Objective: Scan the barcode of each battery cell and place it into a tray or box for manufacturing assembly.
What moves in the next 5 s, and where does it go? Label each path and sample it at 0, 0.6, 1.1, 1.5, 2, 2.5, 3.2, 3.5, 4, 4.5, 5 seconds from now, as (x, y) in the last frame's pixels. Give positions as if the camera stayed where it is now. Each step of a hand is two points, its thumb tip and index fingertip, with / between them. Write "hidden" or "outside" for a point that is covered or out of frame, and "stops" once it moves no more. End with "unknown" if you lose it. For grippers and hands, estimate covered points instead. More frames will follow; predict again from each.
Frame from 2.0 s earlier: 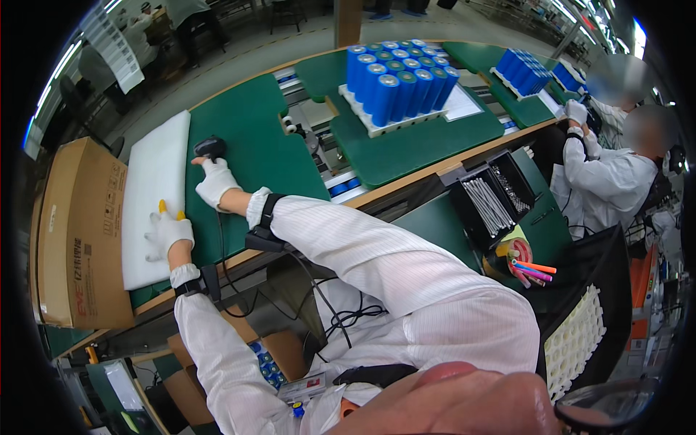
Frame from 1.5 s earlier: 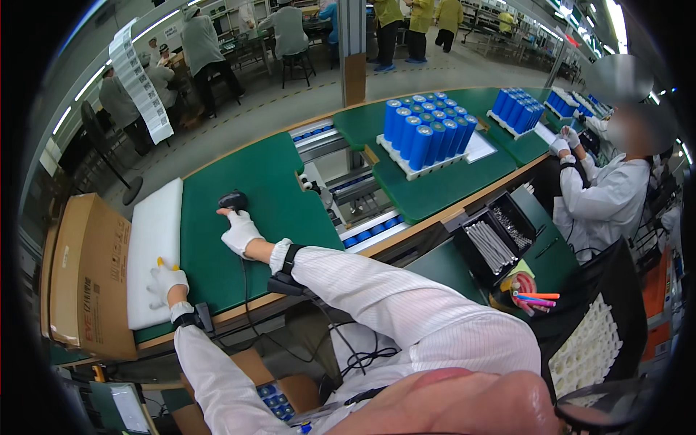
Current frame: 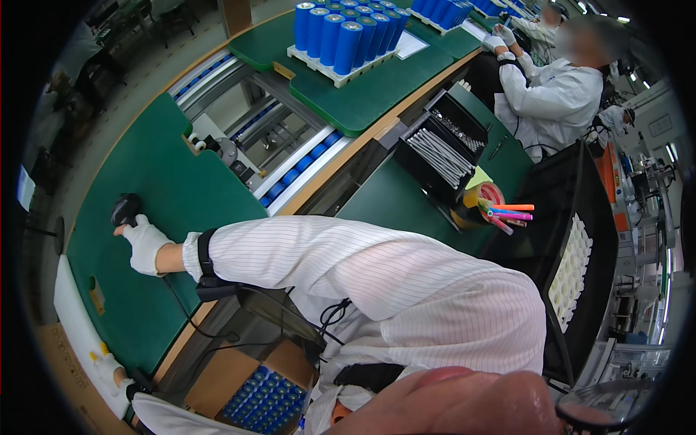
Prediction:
black handheld barcode scanner: (128, 213) (127, 213) (126, 214) (127, 214) (126, 212) (124, 217) (124, 221) (121, 221) (119, 225) stops
left hand: (106, 354)/(90, 349) (104, 354)/(92, 358) (104, 351)/(92, 355) (103, 355)/(92, 354) (104, 354)/(91, 353) (114, 347)/(110, 355) (111, 372)/(97, 367) (109, 371)/(95, 368) (112, 374)/(100, 375) (111, 372)/(100, 374) (114, 373)/(104, 378)
right hand: (140, 256)/(123, 232) (139, 257)/(123, 234) (140, 255)/(122, 230) (138, 252)/(122, 228) (138, 249)/(122, 225) (134, 245)/(115, 222) (132, 265)/(116, 234) (139, 274)/(121, 234) (143, 274)/(125, 248) (144, 275)/(128, 251) (140, 268)/(128, 251)

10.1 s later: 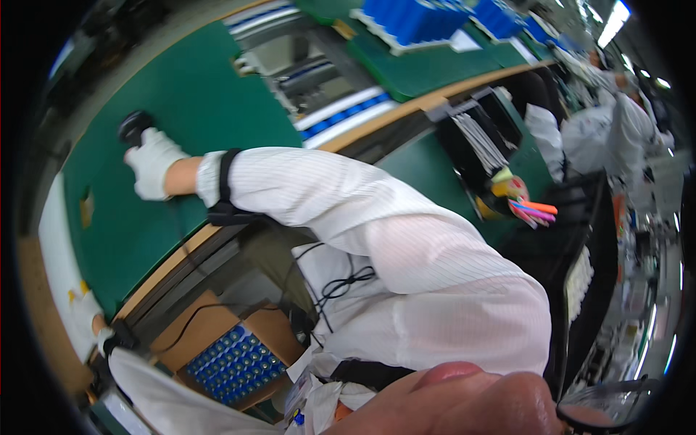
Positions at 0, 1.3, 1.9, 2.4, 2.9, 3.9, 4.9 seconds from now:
left hand: (84, 286)/(75, 289) (199, 341)/(184, 352) (274, 322)/(266, 330) (278, 326)/(267, 332) stops
right hand: (145, 179)/(142, 162) (149, 159)/(138, 144) (149, 155)/(134, 142) (154, 141)/(139, 134) (153, 148)/(138, 140) (151, 155)/(138, 147) (150, 156)/(137, 147)

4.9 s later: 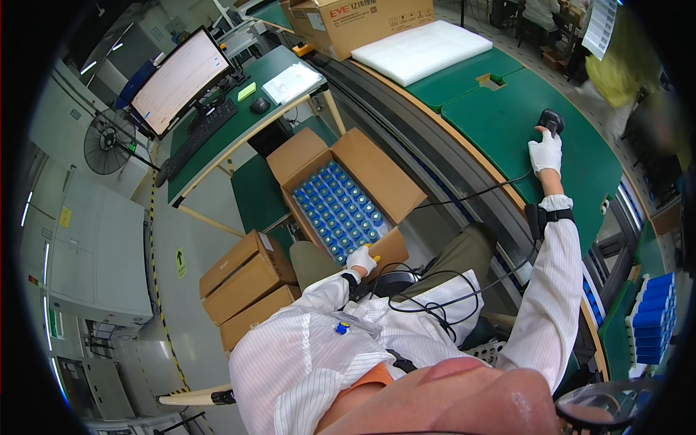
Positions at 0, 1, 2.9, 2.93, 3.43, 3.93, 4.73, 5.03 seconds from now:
left hand: (378, 258)/(368, 250) (364, 258)/(363, 247) stops

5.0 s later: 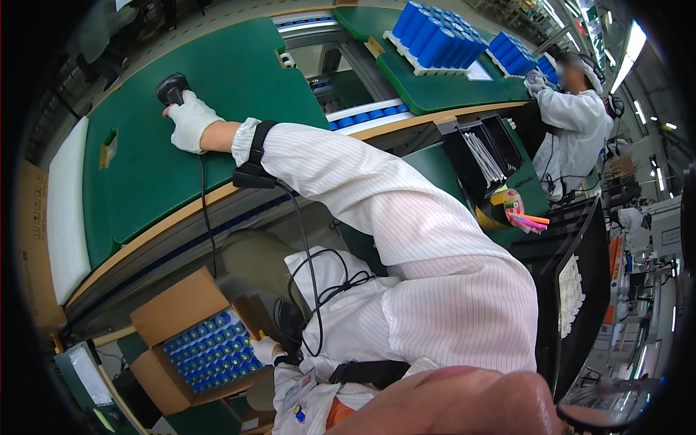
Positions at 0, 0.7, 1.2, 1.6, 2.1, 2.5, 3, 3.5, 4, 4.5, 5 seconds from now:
left hand: (260, 338)/(257, 340) (268, 342)/(269, 347) (259, 335)/(257, 339) (265, 329)/(259, 332) (275, 334)/(271, 335) (267, 335)/(269, 333) (266, 333)/(269, 332) (271, 340)/(268, 343) (269, 346)/(266, 351) stops
right hand: (179, 131)/(170, 116) (186, 134)/(178, 120) (179, 131)/(172, 115) (167, 143)/(157, 104) (186, 215)/(152, 215) (187, 208)/(151, 213) (184, 208)/(150, 212) (168, 240)/(168, 230) (175, 246)/(153, 229) stops

